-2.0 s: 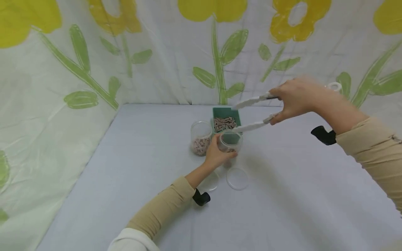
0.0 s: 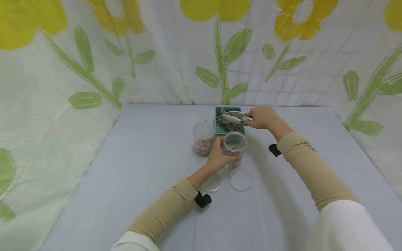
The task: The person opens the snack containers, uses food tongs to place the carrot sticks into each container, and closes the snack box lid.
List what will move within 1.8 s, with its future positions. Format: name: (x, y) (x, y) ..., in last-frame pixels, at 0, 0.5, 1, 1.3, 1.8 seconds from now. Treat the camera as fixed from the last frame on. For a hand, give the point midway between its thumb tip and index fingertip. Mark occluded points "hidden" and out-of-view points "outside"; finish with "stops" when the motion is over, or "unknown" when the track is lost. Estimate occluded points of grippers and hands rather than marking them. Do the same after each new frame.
metal food tongs with white tips: (246, 118) (265, 116) (267, 137) (273, 118) hidden
bunch of pinkish-brown snack sticks: (223, 115) (233, 107) (232, 134) hidden hidden
right hand: (247, 123) (272, 126) (278, 142) (275, 119) unknown

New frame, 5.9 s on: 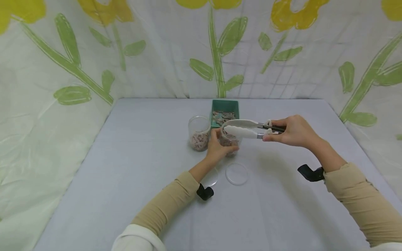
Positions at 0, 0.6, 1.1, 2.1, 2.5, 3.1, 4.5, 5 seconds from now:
metal food tongs with white tips: (259, 130) (273, 123) (259, 130) (264, 136) stops
clear plastic snack jar: (199, 134) (199, 134) (199, 134) (200, 134) (201, 134) (200, 138) (213, 160) (214, 174)
clear plastic snack jar: (231, 139) (232, 141) (234, 140) (241, 136) stops
round clear plastic lid: (208, 176) (208, 176) (208, 176) (208, 176) (208, 176) (207, 176) (226, 155) (227, 167)
left hand: (228, 138) (225, 142) (227, 142) (192, 139) (200, 134) (199, 136) (210, 162) (214, 177)
right hand: (264, 131) (268, 129) (256, 135) (235, 146) (200, 178) (200, 174) (223, 156) (225, 169)

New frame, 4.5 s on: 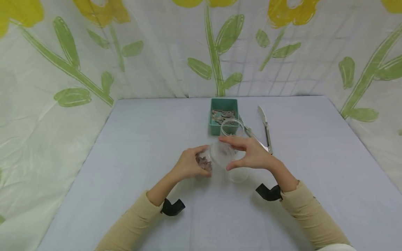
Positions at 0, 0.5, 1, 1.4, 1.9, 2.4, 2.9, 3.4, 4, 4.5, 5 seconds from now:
clear plastic snack jar: (210, 159) (211, 173) (210, 163) (215, 173) (212, 154) (220, 176) (216, 163) (215, 158) (201, 140) stops
round clear plastic lid: (223, 153) (223, 166) (221, 154) (222, 155) (219, 143) (225, 158) (221, 149) (218, 153) (201, 130) stops
left hand: (208, 161) (212, 175) (210, 163) (214, 169) (212, 152) (217, 170) (216, 159) (213, 158) (199, 139) (195, 136) (223, 146)
right hand: (221, 155) (222, 167) (220, 153) (222, 150) (217, 140) (217, 153) (212, 146) (210, 149) (221, 161) (229, 170) (229, 169)

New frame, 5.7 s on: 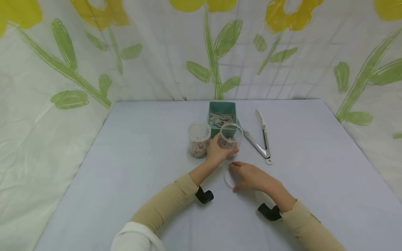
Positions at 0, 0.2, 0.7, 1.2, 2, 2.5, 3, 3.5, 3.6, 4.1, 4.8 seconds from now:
clear plastic snack jar: (230, 141) (232, 146) (233, 164) (231, 187) (233, 175) (235, 173) (238, 183) (240, 191) (241, 191) (238, 162) (243, 191)
round clear plastic lid: (236, 177) (237, 187) (248, 160) (249, 177) (246, 162) (246, 153) (250, 167) (252, 172) (252, 172) (247, 157) (253, 168)
left hand: (226, 140) (228, 145) (232, 164) (233, 182) (234, 172) (236, 167) (236, 178) (235, 186) (236, 185) (235, 166) (239, 184)
right hand: (230, 178) (234, 181) (248, 160) (247, 175) (243, 156) (241, 152) (239, 165) (242, 174) (240, 172) (238, 154) (241, 168)

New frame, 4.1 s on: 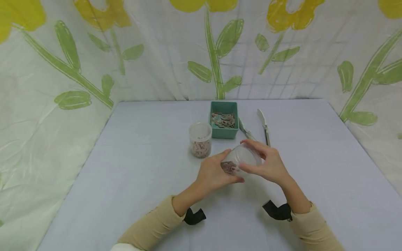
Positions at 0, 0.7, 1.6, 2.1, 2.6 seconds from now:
clear plastic snack jar: (237, 163) (241, 192) (242, 162) (236, 146) hidden
round clear plastic lid: (247, 158) (254, 169) (250, 146) (243, 137) hidden
left hand: (236, 166) (240, 184) (240, 158) (236, 146) unknown
right hand: (239, 154) (241, 168) (241, 145) (239, 142) unknown

